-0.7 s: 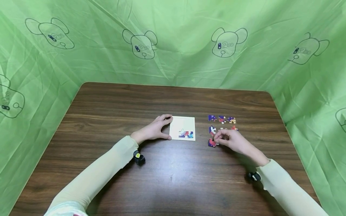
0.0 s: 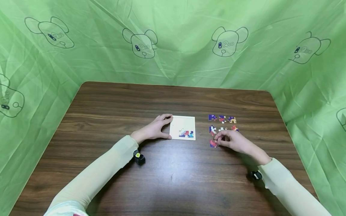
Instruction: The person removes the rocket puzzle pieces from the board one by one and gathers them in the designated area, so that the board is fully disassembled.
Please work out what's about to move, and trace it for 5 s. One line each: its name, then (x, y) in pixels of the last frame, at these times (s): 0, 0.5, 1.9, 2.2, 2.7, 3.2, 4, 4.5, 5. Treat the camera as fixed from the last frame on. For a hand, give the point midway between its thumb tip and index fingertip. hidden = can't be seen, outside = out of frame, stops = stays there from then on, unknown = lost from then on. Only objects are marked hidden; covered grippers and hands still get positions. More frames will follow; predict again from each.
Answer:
white and purple edge puzzle piece: (183, 133) (183, 133) (183, 133) (183, 133) (183, 133) (183, 133) (182, 133) (184, 134) (196, 137)
right hand: (216, 142) (215, 145) (192, 132) (185, 133) (183, 133) (183, 133) (182, 132) (183, 133) (197, 135)

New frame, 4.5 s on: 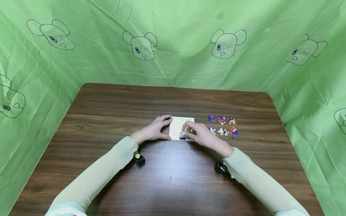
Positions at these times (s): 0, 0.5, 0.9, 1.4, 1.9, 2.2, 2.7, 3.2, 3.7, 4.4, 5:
white and purple edge puzzle piece: (183, 135) (195, 138) (206, 138) (218, 141) (226, 144) stops
right hand: (183, 134) (197, 135) (207, 136) (221, 138) (230, 143) (230, 143) (229, 142) (228, 143) (228, 144) (228, 145) (221, 136)

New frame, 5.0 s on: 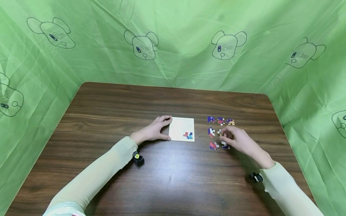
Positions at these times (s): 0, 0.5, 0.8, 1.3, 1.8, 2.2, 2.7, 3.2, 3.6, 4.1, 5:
red and blue corner puzzle piece: (189, 136) (189, 136) (189, 136) (189, 136) (188, 136) (188, 136) (188, 136) (188, 136) (189, 137) (206, 137) (239, 145)
right hand: (221, 137) (205, 132) (196, 133) (191, 135) (190, 138) (190, 138) (190, 138) (191, 136) (192, 137) (209, 137) (243, 144)

